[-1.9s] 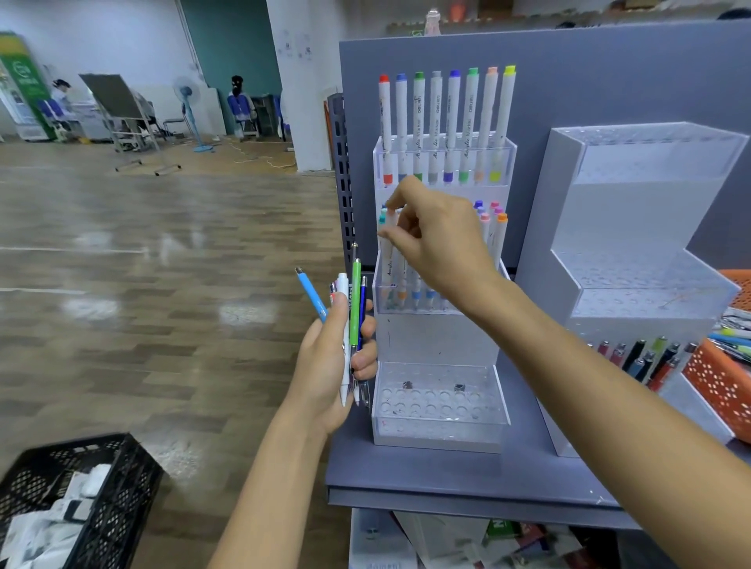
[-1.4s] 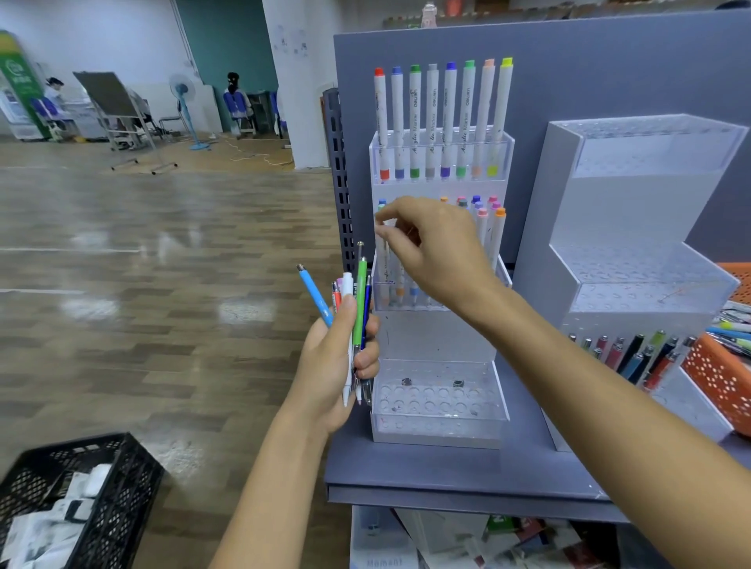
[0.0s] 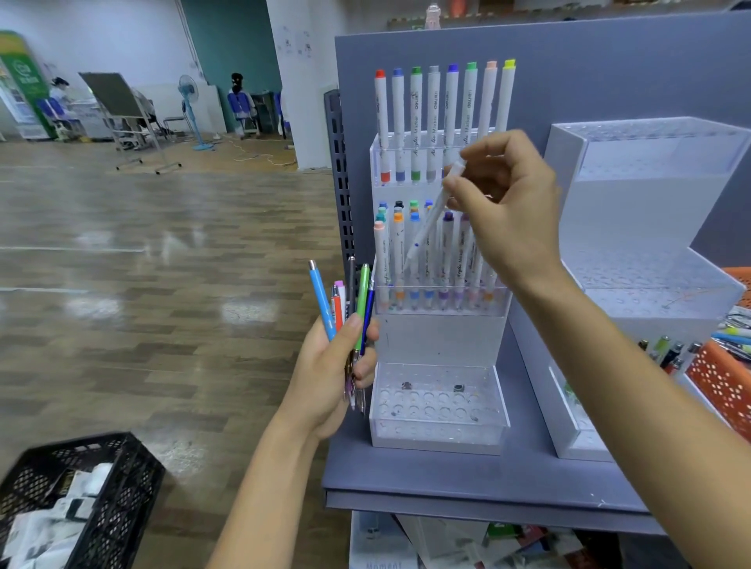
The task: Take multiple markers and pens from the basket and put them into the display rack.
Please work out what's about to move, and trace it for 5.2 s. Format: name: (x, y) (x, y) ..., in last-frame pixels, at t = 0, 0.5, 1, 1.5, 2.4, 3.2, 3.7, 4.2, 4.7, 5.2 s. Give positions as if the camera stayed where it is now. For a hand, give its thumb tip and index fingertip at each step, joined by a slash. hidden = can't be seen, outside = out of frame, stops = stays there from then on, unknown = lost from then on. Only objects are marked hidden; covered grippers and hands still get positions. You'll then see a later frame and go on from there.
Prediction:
bunch of colored pens: (349, 330) (349, 330) (360, 328) (381, 337) (364, 342) (354, 334) (418, 327) (545, 350) (617, 355) (628, 363)
white-capped white marker: (432, 217) (393, 259) stops
magenta-capped white marker: (343, 300) (344, 302) (358, 300) (396, 308) (446, 210) (418, 264) stops
green pen: (361, 305) (366, 306) (381, 308) (405, 348) (387, 324) (371, 313) (444, 320) (708, 312) (706, 358) (681, 382)
dark blue pen: (368, 317) (371, 320) (384, 323) hidden hidden hidden (435, 310) (570, 342) (637, 362) (657, 370)
black pen: (351, 293) (355, 294) (371, 293) (410, 314) (380, 307) (368, 294) (422, 298) (561, 324) (631, 332) (641, 342)
light blue pen: (323, 303) (324, 303) (339, 302) (372, 308) (346, 312) (332, 306) (395, 306) (531, 324) (598, 331) (612, 342)
red-orange pen: (338, 311) (338, 312) (352, 311) (382, 324) (357, 321) (345, 315) (410, 315) (546, 337) (616, 344) (627, 354)
left hand: (360, 315)/(366, 321) (362, 316)/(369, 318) (378, 314)/(380, 321) (404, 334)/(414, 332) (382, 326)/(377, 331) (363, 310)/(387, 313) (435, 315)/(446, 345) (572, 338)/(573, 361) (635, 349)/(640, 383) (664, 362)/(662, 394)
right hand: (449, 177)/(466, 157) (384, 227)/(397, 214) (393, 219)/(394, 216) (386, 311)/(385, 302) (462, 167)/(466, 155) (406, 233)/(417, 224) (457, 300)/(460, 271) (724, 297)/outside (722, 347)/(735, 321) (698, 361)/(691, 350)

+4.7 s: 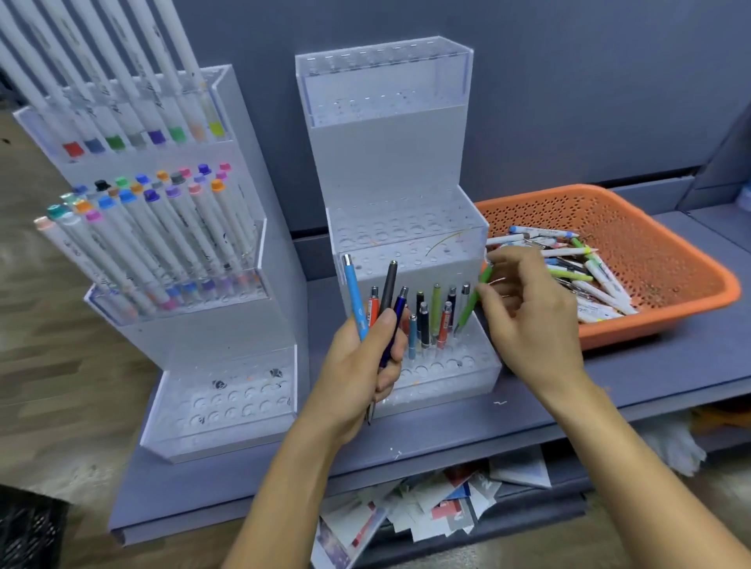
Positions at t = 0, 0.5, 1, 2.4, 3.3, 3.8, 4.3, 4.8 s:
bunch of colored pens: (375, 320) (388, 326) (392, 323) (323, 344) (300, 343) (300, 343) (312, 349) hidden
green pen: (472, 299) (456, 326) (460, 326) hidden hidden hidden hidden hidden
dark blue pen: (394, 323) (414, 326) (481, 289) hidden hidden hidden hidden hidden
light blue pen: hidden (403, 321) (401, 358) (373, 337) (366, 355) stops
black pen: (387, 293) (398, 301) (402, 295) (336, 312) (315, 313) (404, 292) (384, 354) (384, 350)
light blue pen: (356, 298) (371, 306) (377, 300) (307, 325) (292, 330) (297, 330) (315, 332) (387, 330)
red-orange pen: (374, 309) (386, 317) (392, 310) (325, 332) (303, 335) (307, 335) (314, 373) (353, 337)
left hand: (393, 310)/(395, 345) (416, 318)/(422, 349) (414, 313)/(428, 325) (349, 328)/(368, 348) (314, 339)/(339, 344) (318, 336)/(343, 336) (314, 343)/(335, 364) (359, 344)/(382, 352)
right hand: (481, 286)/(486, 260) (466, 303)/(460, 294) (496, 264)/(514, 232) (389, 304)/(399, 287) (355, 326)/(351, 307) (411, 266)/(421, 241) (381, 339)/(386, 327) (396, 299)/(409, 269)

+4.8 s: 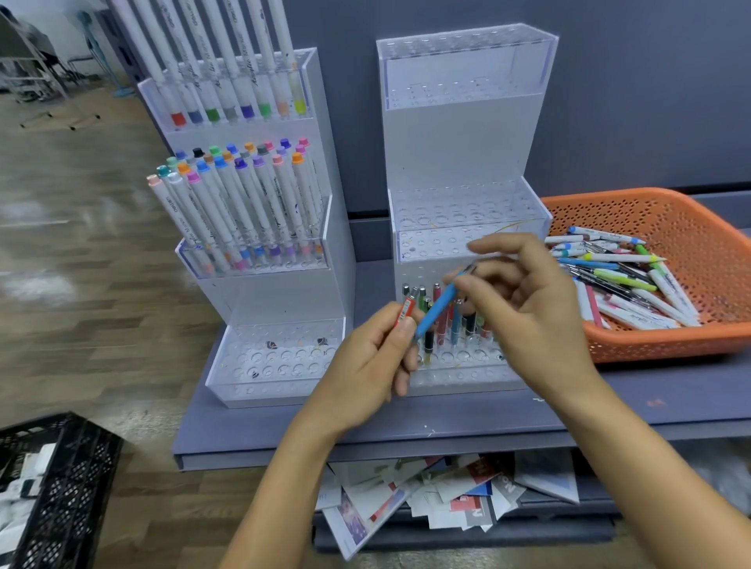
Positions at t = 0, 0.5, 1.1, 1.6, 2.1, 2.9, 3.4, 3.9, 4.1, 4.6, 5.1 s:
light blue pen: (440, 306) (451, 328) stops
red-orange pen: (404, 312) (401, 315) (452, 308) (476, 306) (462, 333) stops
left hand: (411, 318)/(431, 329) (393, 323)/(418, 339) (447, 327)/(465, 314) (421, 358)/(415, 353) (420, 360)/(416, 352) (586, 344)/(606, 341) (634, 274)/(603, 268) (589, 313)/(564, 299) (579, 315)/(574, 285) (580, 318)/(559, 294) (572, 297)/(548, 283)
right hand: (453, 277)/(469, 249) (448, 306)/(452, 296) (468, 288)/(472, 262) (486, 291)/(487, 271) (464, 329)/(462, 302) (744, 379)/outside (700, 282)/(693, 262) (645, 322)/(657, 303) (662, 310)/(658, 303) (654, 322)/(647, 315) (660, 287)/(679, 282)

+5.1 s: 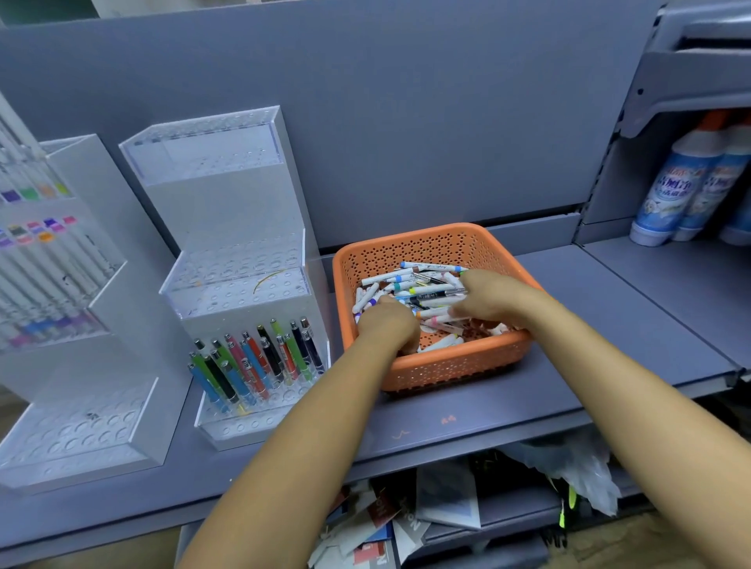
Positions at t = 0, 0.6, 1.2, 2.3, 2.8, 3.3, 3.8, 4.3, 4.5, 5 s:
bunch of white markers: (387, 307) (392, 298) (393, 301) outside outside outside outside outside outside outside
brown-capped white marker: hidden (499, 248) (435, 279) outside outside outside outside stops
orange-capped white marker: hidden hidden hidden (23, 367) outside outside outside outside outside outside
pink-capped white marker: hidden hidden (414, 305) (51, 389) outside outside outside outside outside outside
blue-capped white marker: hidden hidden (381, 301) outside outside outside outside outside outside outside
red-capped white marker: hidden hidden (388, 290) outside outside outside outside outside outside outside
left hand: (397, 328)/(383, 316) (407, 295)/(405, 300) (409, 259)/(425, 263) (8, 346)/(9, 343) outside outside outside outside outside outside
right hand: (450, 311)/(461, 305) (470, 250)/(482, 256) (415, 276)/(411, 289) (64, 327)/(39, 270) outside outside outside outside outside outside

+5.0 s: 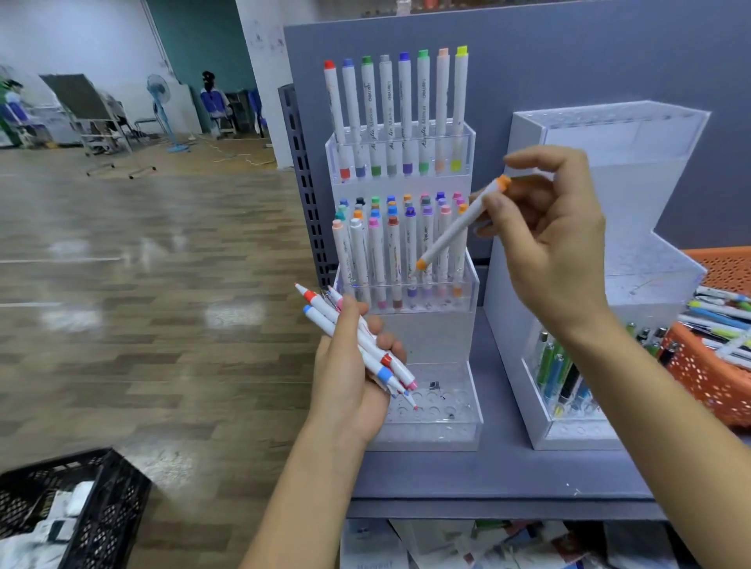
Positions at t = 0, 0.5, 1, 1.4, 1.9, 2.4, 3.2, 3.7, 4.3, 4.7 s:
bunch of white markers: (357, 344) (367, 337) (359, 330) (363, 341) (377, 346) (376, 343) (380, 341) (389, 347) stops
orange-capped white marker: (462, 224) (412, 248) (412, 258) stops
pink-capped white marker: (378, 347) (385, 325) (375, 307) (437, 252) (453, 224) (429, 255) stops
red-capped white marker: hidden (385, 346) (377, 325) (388, 335) (397, 344) (400, 335) (468, 247) (449, 241) (448, 254) (445, 257)
blue-capped white marker: (349, 345) (355, 345) (346, 341) (353, 348) (367, 347) (363, 350) (374, 347) (384, 355) (396, 364) (400, 365)
red-capped white marker: (347, 327) (358, 330) (348, 327) (355, 332) (372, 332) (367, 333) (379, 329) (392, 330) (395, 328) (394, 304)
left hand: (354, 292)/(369, 306) (378, 301)/(388, 292) (361, 296)/(371, 285) (368, 302)/(375, 302) (389, 303)/(392, 306) (379, 301)/(383, 285) (399, 304)/(400, 308) (387, 310)/(414, 313) (393, 292)/(417, 315) (407, 305)/(413, 317)
right hand: (491, 188)/(508, 159) (402, 217)/(412, 203) (397, 331)/(406, 293) (472, 243)/(473, 223) (463, 187)/(473, 170) (430, 218)/(433, 210) (466, 241)/(470, 180) (442, 236)/(457, 194) (473, 219)/(452, 203) (456, 258)/(441, 255)

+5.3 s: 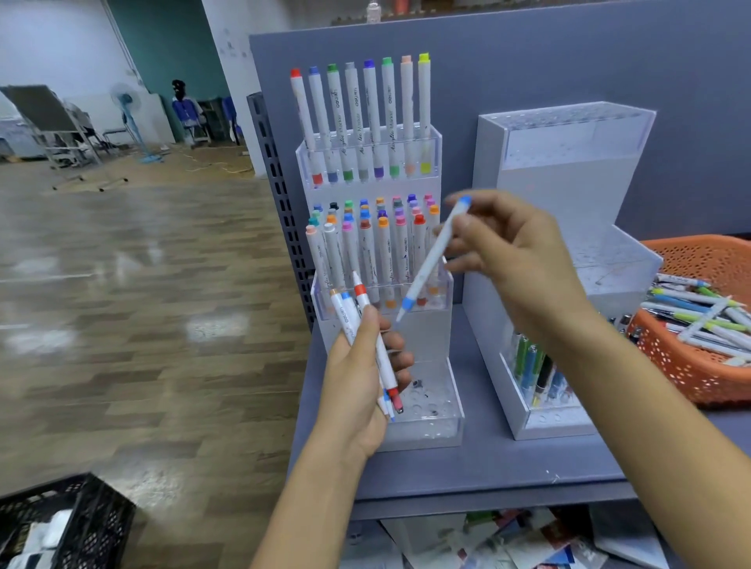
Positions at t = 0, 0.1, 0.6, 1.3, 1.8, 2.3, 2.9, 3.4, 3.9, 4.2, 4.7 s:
bunch of white markers: (368, 346) (365, 345) (366, 339) (368, 338) (322, 363) (283, 387) (285, 387) (289, 384) (302, 393) (291, 388) (311, 384)
blue-capped white marker: (435, 255) (464, 223) (439, 250) (429, 256) stops
red-capped white marker: (375, 338) (373, 338) (375, 330) (379, 320) (335, 344) (372, 316) (336, 354) (334, 366) (327, 363) stops
tan-capped white marker: (354, 340) (352, 338) (350, 336) (352, 344) (308, 368) (272, 382) (275, 386) (297, 380) (358, 325) (354, 334) (351, 342)
left hand: (373, 303)/(388, 324) (369, 304)/(385, 326) (369, 306)/(393, 304) (376, 313)/(398, 305) (326, 332)/(348, 322) (287, 350)/(300, 348) (292, 351)/(294, 358) (290, 350)/(304, 362) (308, 353)/(326, 371) (280, 358)/(305, 372) (309, 359)/(321, 371)
right hand: (454, 220)/(448, 202) (487, 185)/(494, 155) (432, 218)/(445, 198) (445, 250)/(439, 231) (351, 392)/(343, 352) (387, 296)/(392, 270) (335, 335)/(336, 326) (343, 343)/(330, 330) (365, 302)/(383, 275) (355, 320)/(361, 299) (351, 329)/(356, 307)

